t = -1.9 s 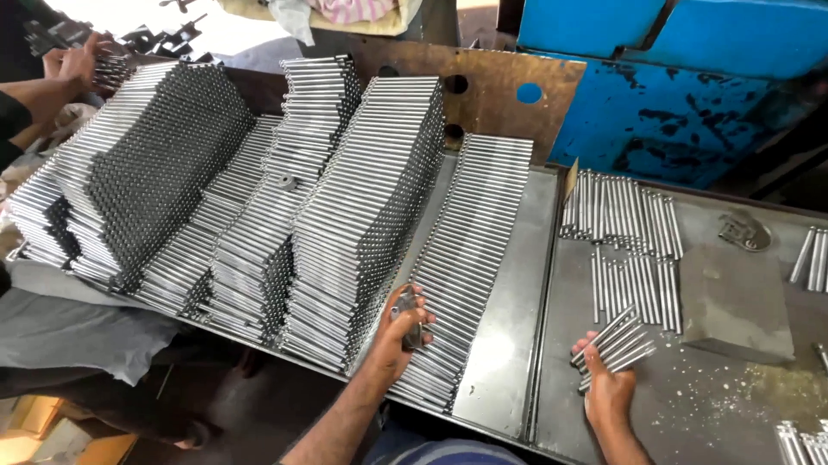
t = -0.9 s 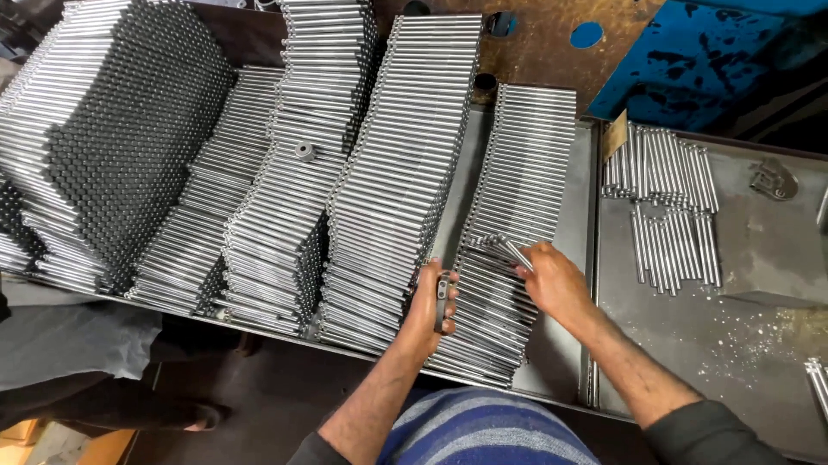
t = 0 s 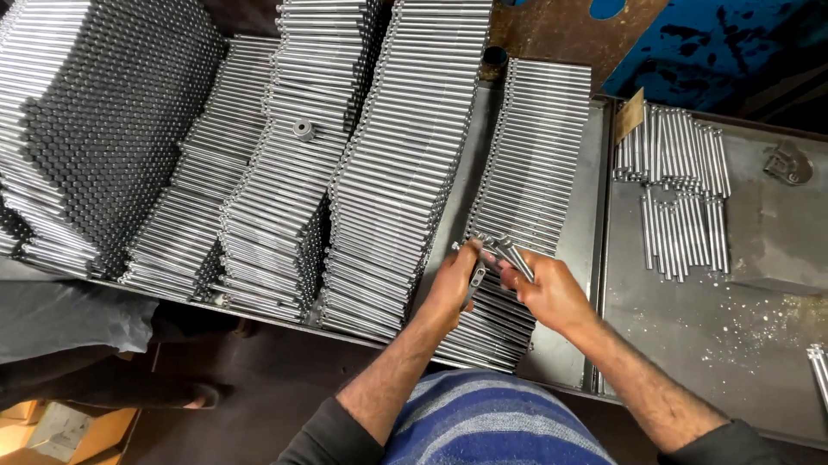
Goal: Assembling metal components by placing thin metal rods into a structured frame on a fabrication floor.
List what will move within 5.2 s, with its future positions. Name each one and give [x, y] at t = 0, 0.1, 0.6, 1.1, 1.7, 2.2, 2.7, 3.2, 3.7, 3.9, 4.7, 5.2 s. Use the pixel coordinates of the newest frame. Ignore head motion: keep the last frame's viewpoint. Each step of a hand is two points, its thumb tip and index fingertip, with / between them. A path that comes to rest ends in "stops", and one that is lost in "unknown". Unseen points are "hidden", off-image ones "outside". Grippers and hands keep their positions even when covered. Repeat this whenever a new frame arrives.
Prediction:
small metal snap gauge: [476, 282] [478, 284] [448, 282] [478, 287] [505, 280] [481, 297] [490, 310] [476, 286] [489, 278] [483, 281] [478, 224] [504, 235]
bunch of steel rods: [505, 256] [511, 257] [512, 243] [510, 255] [514, 262] [704, 201] [566, 236] [516, 237] [504, 270] [501, 273] hidden hidden
left hand: [477, 239]/[493, 260] [480, 249]/[497, 262] [445, 240]/[465, 262] [486, 249]/[484, 264] [532, 301]/[529, 276] [515, 294]/[492, 260] [493, 266]/[514, 280] [478, 242]/[495, 269] [484, 251]/[511, 265] [491, 250]/[508, 263] [495, 222]/[480, 210] [526, 251]/[509, 203]
right hand: [501, 274]/[503, 280] [502, 276]/[505, 283] [533, 266]/[529, 257] [498, 276]/[498, 281] [540, 283]/[527, 266] [680, 200]/[691, 188] [569, 245]/[559, 245] [552, 254]/[526, 223] [504, 276]/[514, 294] [502, 273]/[494, 295] [514, 264]/[541, 217] [561, 149]/[541, 121]

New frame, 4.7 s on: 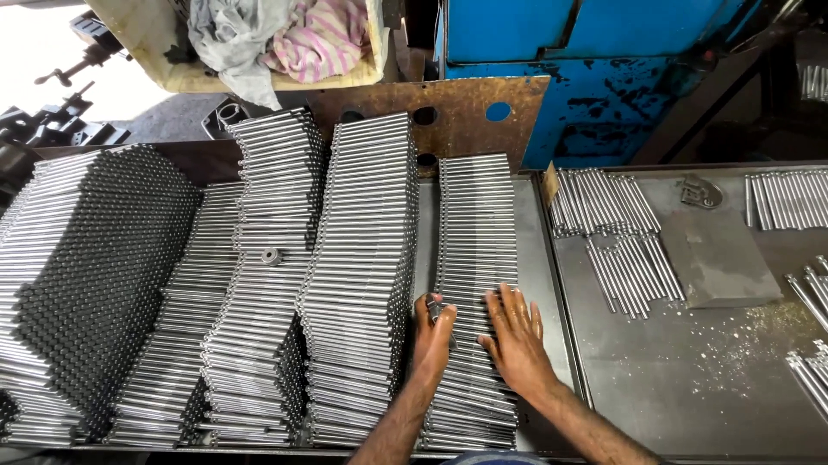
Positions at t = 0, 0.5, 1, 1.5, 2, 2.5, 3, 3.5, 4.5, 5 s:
small metal snap gauge: [435, 310] [461, 315] [439, 195] [458, 223] [498, 299] [492, 299] [483, 297] [479, 296] [472, 368] [470, 395]
bunch of steel rods: hidden hidden hidden hidden outside [812, 385] [707, 347] [664, 343] [683, 359] [503, 349]
left hand: [447, 306]/[435, 296] [482, 326]/[459, 284] [456, 181]/[442, 187] [471, 204]/[461, 205] [518, 306]/[497, 278] [510, 308]/[494, 279] [505, 302]/[485, 279] [502, 302]/[480, 281] [476, 355]/[467, 332] [459, 355]/[483, 376]
right hand: [480, 339]/[490, 291] [497, 225]/[473, 207] [558, 179]/[534, 183] [619, 256]/[632, 240] outside [784, 395]/[809, 418] [696, 319]/[689, 323] [653, 342]/[659, 339] [676, 347]/[674, 333] [516, 357]/[516, 332]

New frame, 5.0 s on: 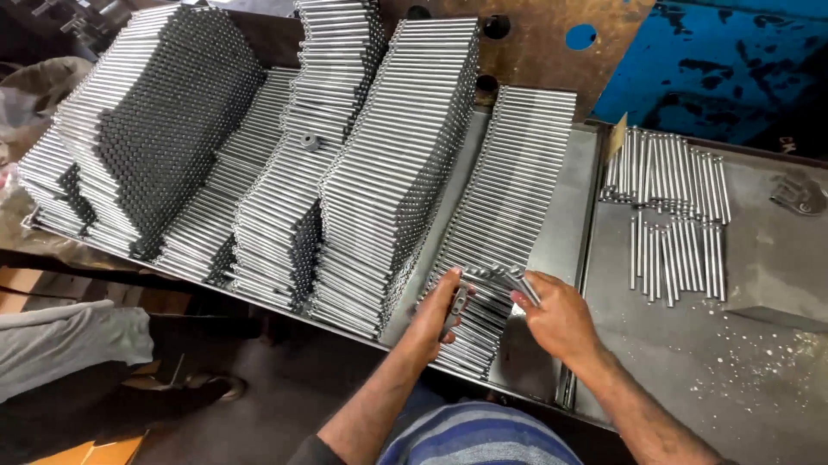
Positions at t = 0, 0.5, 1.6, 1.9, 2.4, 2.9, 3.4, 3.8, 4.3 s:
small metal snap gauge: [455, 307] [429, 299] [436, 275] [421, 278] [425, 271] [419, 280] [448, 278] [431, 279] [428, 286]
bunch of steel rods: [505, 283] [478, 283] [469, 257] [477, 238] [470, 238] [631, 245] [468, 257] [478, 234] [617, 228]
left hand: [455, 269]/[474, 297] [429, 273]/[443, 285] [431, 243]/[442, 256] [419, 239]/[442, 262] [423, 231]/[433, 247] [420, 244]/[441, 265] [451, 237]/[461, 262] [432, 237]/[449, 264] [430, 246]/[451, 269]
right hand: [514, 293]/[523, 272] [457, 304]/[482, 309] [461, 276]/[463, 280] [501, 255]/[494, 245] [485, 255]/[484, 247] [603, 250]/[614, 235] [480, 278]/[473, 257] [498, 254]/[490, 240] [598, 228]/[606, 213]

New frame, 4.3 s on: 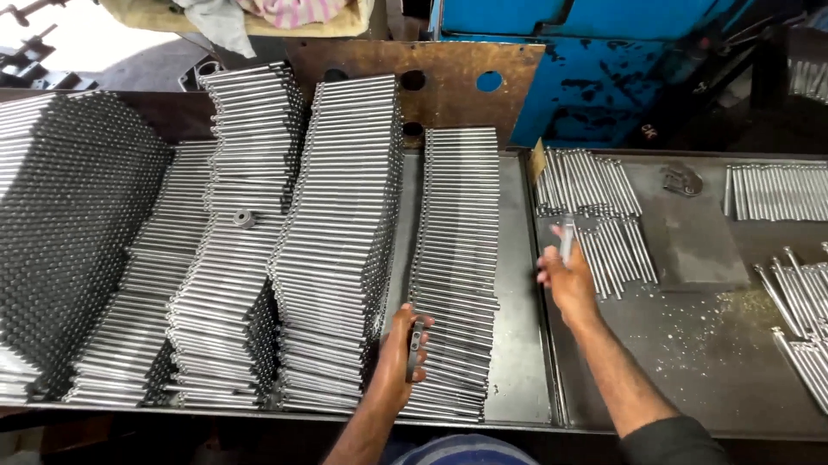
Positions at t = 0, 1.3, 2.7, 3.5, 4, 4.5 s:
small metal snap gauge: [414, 349] [421, 339] [427, 190] [468, 274] [458, 270] [429, 313]
bunch of steel rods: [567, 245] [430, 327] hidden hidden hidden hidden
left hand: [406, 307]/[431, 324] [414, 316]/[433, 322] [437, 191]/[424, 186] [488, 275]/[465, 255] [484, 275]/[453, 256] [453, 307]/[430, 285]
right hand: [551, 250]/[553, 234] [434, 329]/[451, 347] [580, 219]/[564, 208] [772, 356]/[821, 368] unknown

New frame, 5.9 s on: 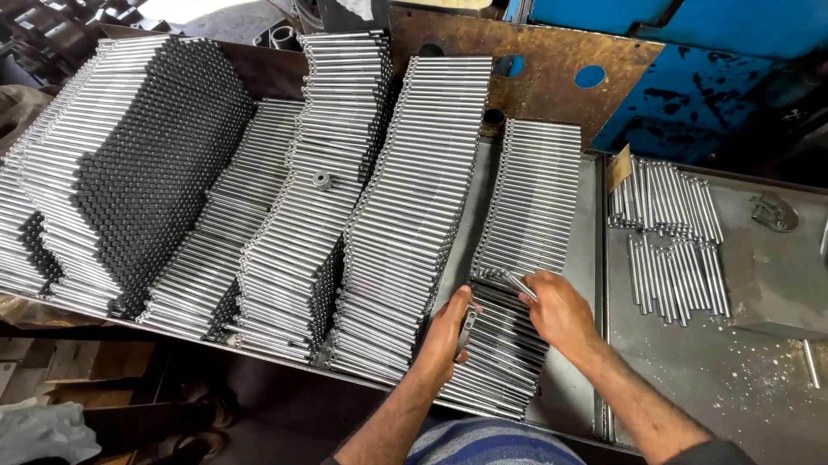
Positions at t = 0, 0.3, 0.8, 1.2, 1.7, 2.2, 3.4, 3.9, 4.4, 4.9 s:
small metal snap gauge: [467, 327] [476, 320] [466, 337] [441, 325] [483, 317] [471, 322] [456, 326] [481, 316] [511, 325] [474, 305]
bunch of steel rods: [508, 283] [504, 298] [497, 316] [506, 294] [509, 292] [502, 274] [497, 302] [492, 282] [535, 288] hidden
left hand: [467, 283]/[480, 309] [475, 280]/[479, 304] [464, 306]/[468, 315] [440, 287]/[465, 309] [477, 291]/[488, 304] [469, 277]/[477, 290] [453, 283]/[474, 314] [481, 270]/[486, 286] [509, 282]/[530, 309] [485, 283]/[490, 278]
right hand: [525, 302]/[523, 297] [502, 317]/[506, 320] [497, 333]/[501, 339] [519, 313]/[514, 296] [495, 313]/[501, 323] [522, 293]/[512, 278] [507, 311]/[505, 290] [520, 300]/[508, 291] [556, 304]/[550, 318] [545, 297]/[551, 260]

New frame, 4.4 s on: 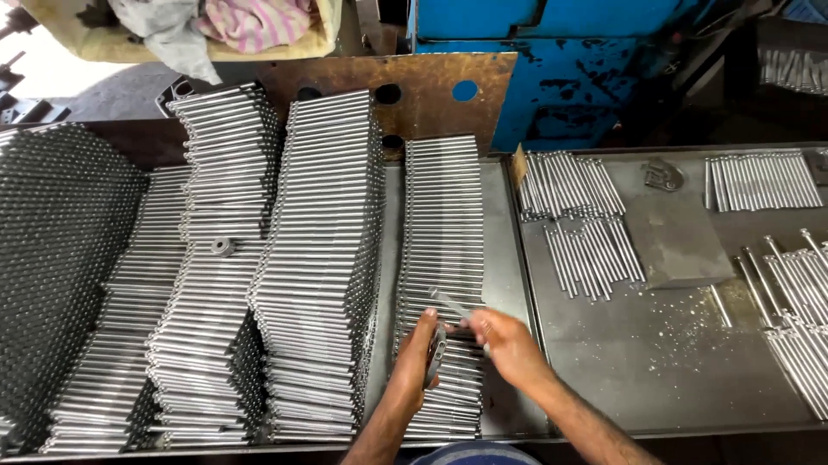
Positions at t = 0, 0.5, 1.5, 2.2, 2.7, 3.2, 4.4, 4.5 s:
small metal snap gauge: [436, 355] [397, 343] [396, 252] hidden hidden [414, 290] [424, 361] [420, 368]
bunch of steel rods: hidden hidden hidden [786, 262] [746, 258] [735, 343] [445, 333] [443, 336]
left hand: [424, 313]/[453, 333] [401, 320]/[409, 311] [408, 245]/[389, 245] unknown
right hand: [478, 320]/[476, 336] [470, 313]/[468, 276] [560, 248]/[570, 234] [764, 269]/[807, 271] [741, 282]/[745, 285] [729, 328]/[714, 329] [451, 353]/[456, 358] [439, 362]/[445, 369]

